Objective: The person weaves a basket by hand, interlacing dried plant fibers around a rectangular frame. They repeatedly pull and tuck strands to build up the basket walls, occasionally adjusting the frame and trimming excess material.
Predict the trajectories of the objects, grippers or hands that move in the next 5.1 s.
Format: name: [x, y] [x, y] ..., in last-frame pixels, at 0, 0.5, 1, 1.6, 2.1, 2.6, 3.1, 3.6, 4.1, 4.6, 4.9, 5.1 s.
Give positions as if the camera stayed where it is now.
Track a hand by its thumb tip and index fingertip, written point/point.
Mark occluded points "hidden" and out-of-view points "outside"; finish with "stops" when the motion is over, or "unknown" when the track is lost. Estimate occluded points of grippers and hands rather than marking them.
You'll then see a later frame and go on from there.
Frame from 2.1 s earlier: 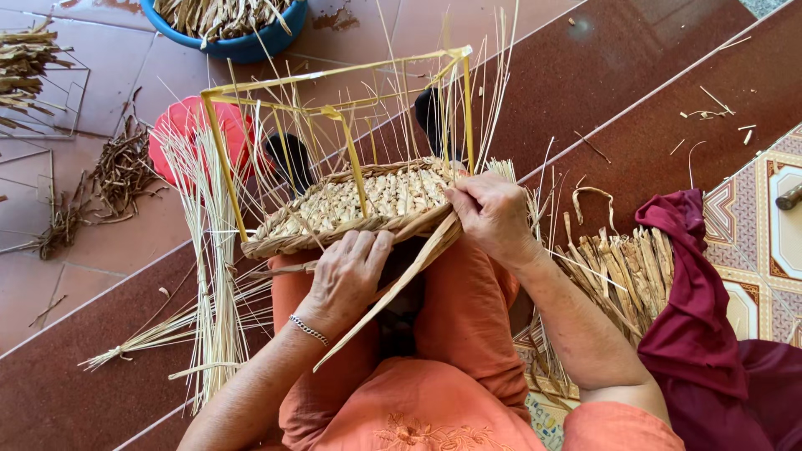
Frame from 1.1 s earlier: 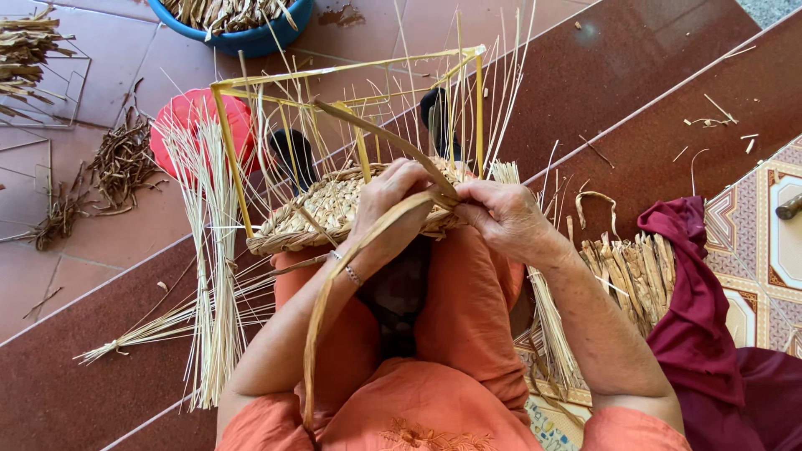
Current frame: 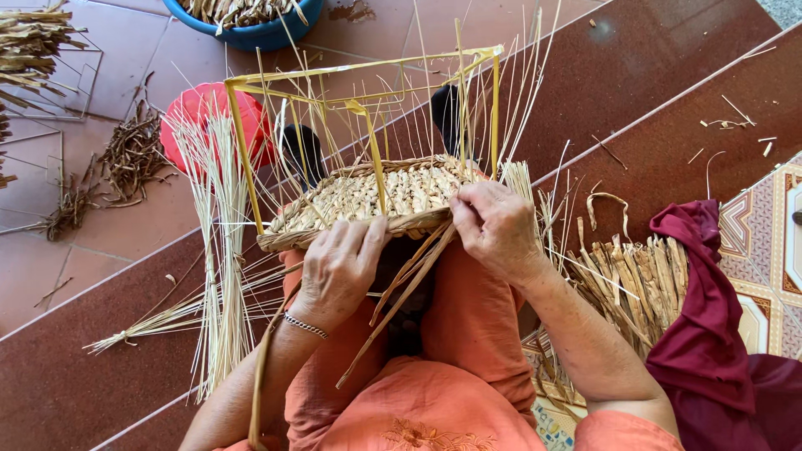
woven basket with yellow rectangular frame: [378, 185] [375, 186] [362, 190] [350, 192] [361, 181] [359, 182] [351, 187] [351, 186] [356, 182] [355, 181] [357, 178] [385, 181]
left hand: [386, 238]/[384, 212] [316, 259]/[284, 226] [375, 267]/[372, 256] [425, 197]/[422, 191] [391, 252]/[388, 216] [363, 243]/[355, 228] [330, 252]/[334, 225] [374, 193]/[367, 179] [355, 243]/[344, 195] [349, 249]/[354, 222] [340, 225]/[324, 227] [348, 227]/[331, 234]
right hand: [457, 198]/[458, 201] [452, 188]/[460, 171] [436, 240]/[425, 217] [434, 215]/[428, 205] [413, 219]/[408, 209] [410, 200]/[415, 194] [396, 238]/[387, 212] [401, 210]/[391, 198] [386, 220]/[380, 209] [391, 199]/[397, 201] [387, 194]/[391, 187] [460, 221]/[464, 214]

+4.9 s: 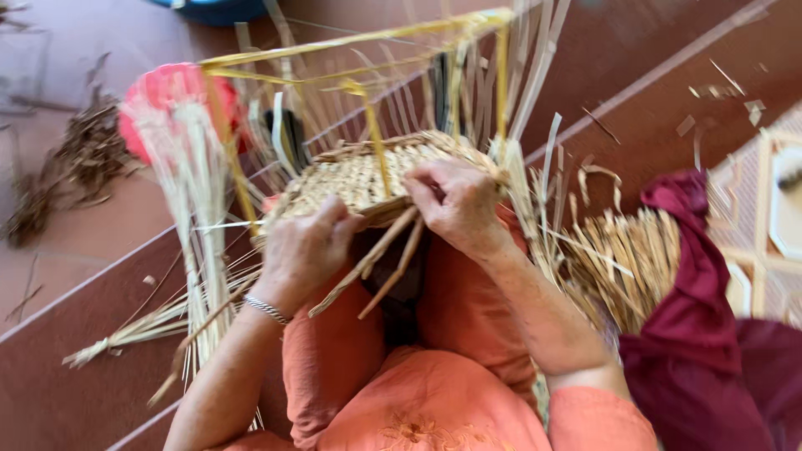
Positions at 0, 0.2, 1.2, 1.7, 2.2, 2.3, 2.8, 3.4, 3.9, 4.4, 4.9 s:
woven basket with yellow rectangular frame: [373, 165] [402, 167] [438, 160] [379, 164] [372, 166] [368, 163] [378, 153] [365, 155] [359, 153] [367, 151] [367, 156]
long dried fiber strand: hidden hidden [581, 240] [345, 252] [208, 346] [173, 370] [133, 273] [119, 267] [114, 267] [130, 293] [139, 305]
left hand: [357, 217]/[339, 220] [366, 219]/[347, 226] [402, 225]/[392, 206] [124, 205]/[169, 190] unknown
right hand: [408, 181]/[412, 174] [487, 206]/[491, 199] [564, 180]/[571, 175] [437, 198]/[438, 182] [415, 192]/[420, 187] [415, 198]/[420, 193] [416, 195]/[422, 189] [390, 173]/[382, 161] [389, 171]/[391, 138] [389, 161]/[378, 157] [384, 169]/[374, 161]

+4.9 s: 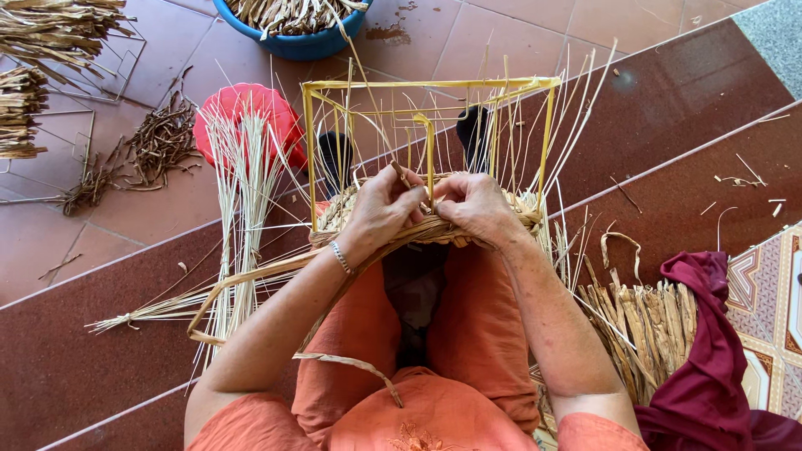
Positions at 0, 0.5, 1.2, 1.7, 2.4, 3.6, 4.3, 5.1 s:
woven basket with yellow rectangular frame: [429, 194] [424, 191] [424, 185] [425, 190] [426, 190] [420, 184] [412, 182] [399, 186]
long dried fiber strand: [221, 284] [237, 300] [253, 290] [254, 303] [188, 226] [234, 171] [248, 227] hidden
left hand: [422, 193]/[419, 189] [432, 222]/[427, 219] [388, 242]/[380, 227] [381, 267]/[377, 253] [382, 223]/[383, 207] [364, 215]/[369, 222] [346, 245]/[346, 243] [326, 248]/[333, 230]
right hand: [441, 207]/[432, 199] [423, 191]/[434, 188] [421, 199]/[430, 190] [433, 224]/[419, 209] [422, 235]/[414, 208] [416, 210]/[412, 199] [402, 205]/[407, 209] [400, 235]/[379, 210]

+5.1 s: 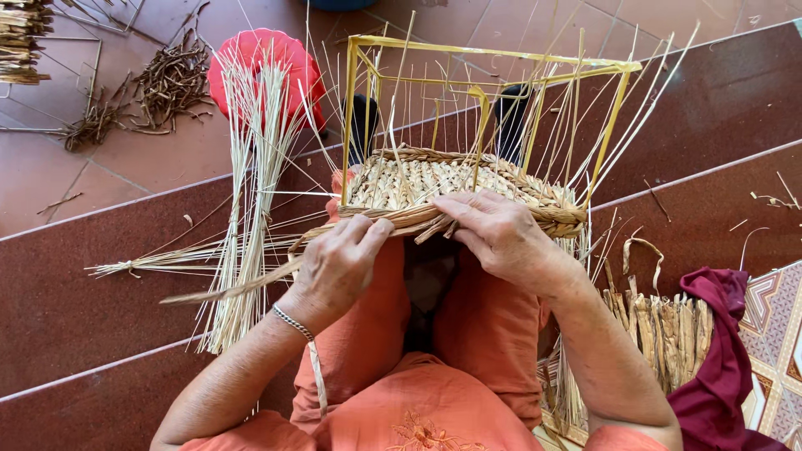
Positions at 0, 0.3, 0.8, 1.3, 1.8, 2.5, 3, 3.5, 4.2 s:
woven basket with yellow rectangular frame: [464, 175] [462, 177] [461, 173] [466, 171] [463, 172] [457, 177] [452, 175] [455, 174] [448, 179]
left hand: [373, 233]/[383, 216] [372, 207]/[379, 185] [399, 211]/[392, 208] [406, 219]/[408, 216] [423, 261]/[424, 251] [385, 225]/[385, 210] [383, 204]/[373, 205] [407, 202]/[417, 168] [354, 208]/[325, 180]
right hand: [456, 230]/[439, 200] [431, 228]/[427, 200] [443, 206]/[446, 201] [445, 217]/[441, 200] [425, 211]/[431, 200] [417, 218]/[422, 213] [412, 215]/[417, 210] [415, 218]/[421, 210] [414, 210]/[412, 203]

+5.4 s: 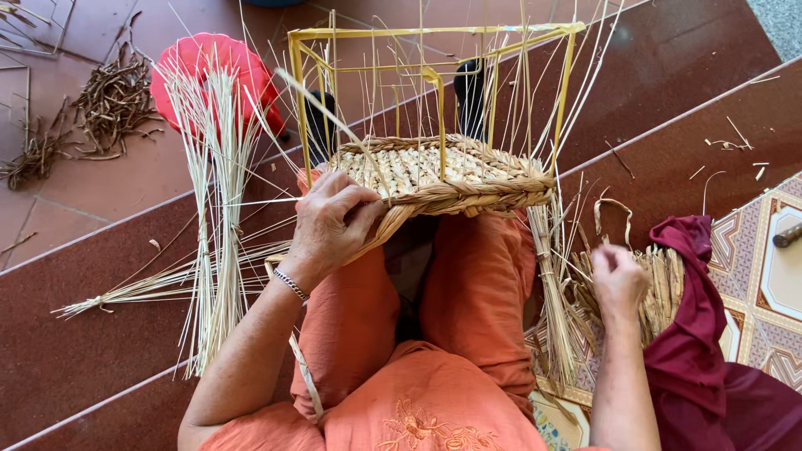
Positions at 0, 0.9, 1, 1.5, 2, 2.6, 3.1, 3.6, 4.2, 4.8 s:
woven basket with yellow rectangular frame: [436, 163] [445, 166] [446, 165] [442, 164] [446, 167] [424, 155] [409, 151] stops
long dried fiber strand: hidden hidden hidden [607, 300] [550, 223] [199, 260] [122, 214] [242, 194] [259, 206] hidden
left hand: [376, 204]/[373, 200] [386, 206]/[380, 203] [386, 207]/[381, 203] [383, 204]/[377, 199] [388, 204]/[381, 195] outside [308, 183]/[306, 166] [383, 199]/[374, 188] [328, 257]/[316, 251] [351, 180]/[349, 158]
right hand: [596, 240]/[600, 234] [606, 280]/[605, 276] [595, 280]/[601, 282] [632, 290]/[602, 277] [561, 245]/[563, 235] [392, 201]/[395, 180] [380, 195]/[381, 187] [391, 198]/[394, 192] [381, 170]/[366, 166] [375, 183]/[371, 175]

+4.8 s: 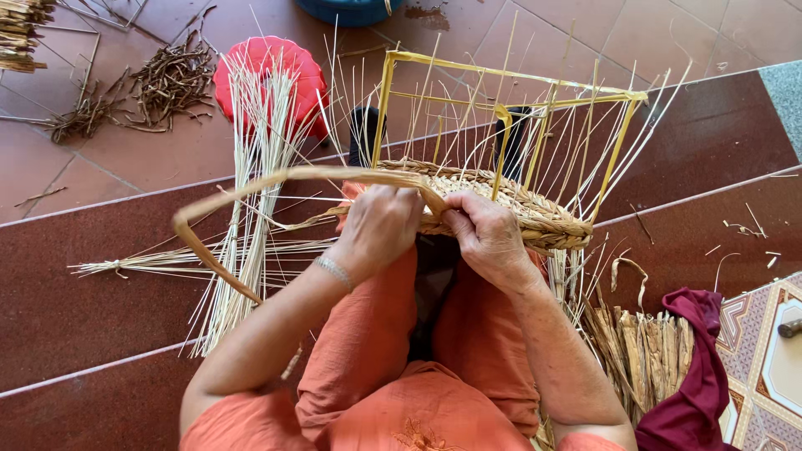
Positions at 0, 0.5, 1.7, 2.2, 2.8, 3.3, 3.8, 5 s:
woven basket with yellow rectangular frame: [486, 190] [489, 186] [477, 185] [473, 195] [480, 193] [470, 197] [472, 195] [479, 193]
left hand: [419, 203]/[421, 182] [388, 206]/[405, 212] [337, 246]/[328, 213] [379, 232]/[357, 219] [370, 241]/[357, 227] [355, 238]/[344, 222] [394, 204]/[393, 198] [365, 208]/[350, 194]
right hand: [445, 210]/[442, 203] [439, 200]/[444, 188] [426, 199]/[430, 193] [422, 208]/[428, 208] [420, 197]/[442, 176] [418, 242]/[409, 216] [418, 235]/[416, 215] [397, 216]/[405, 221]

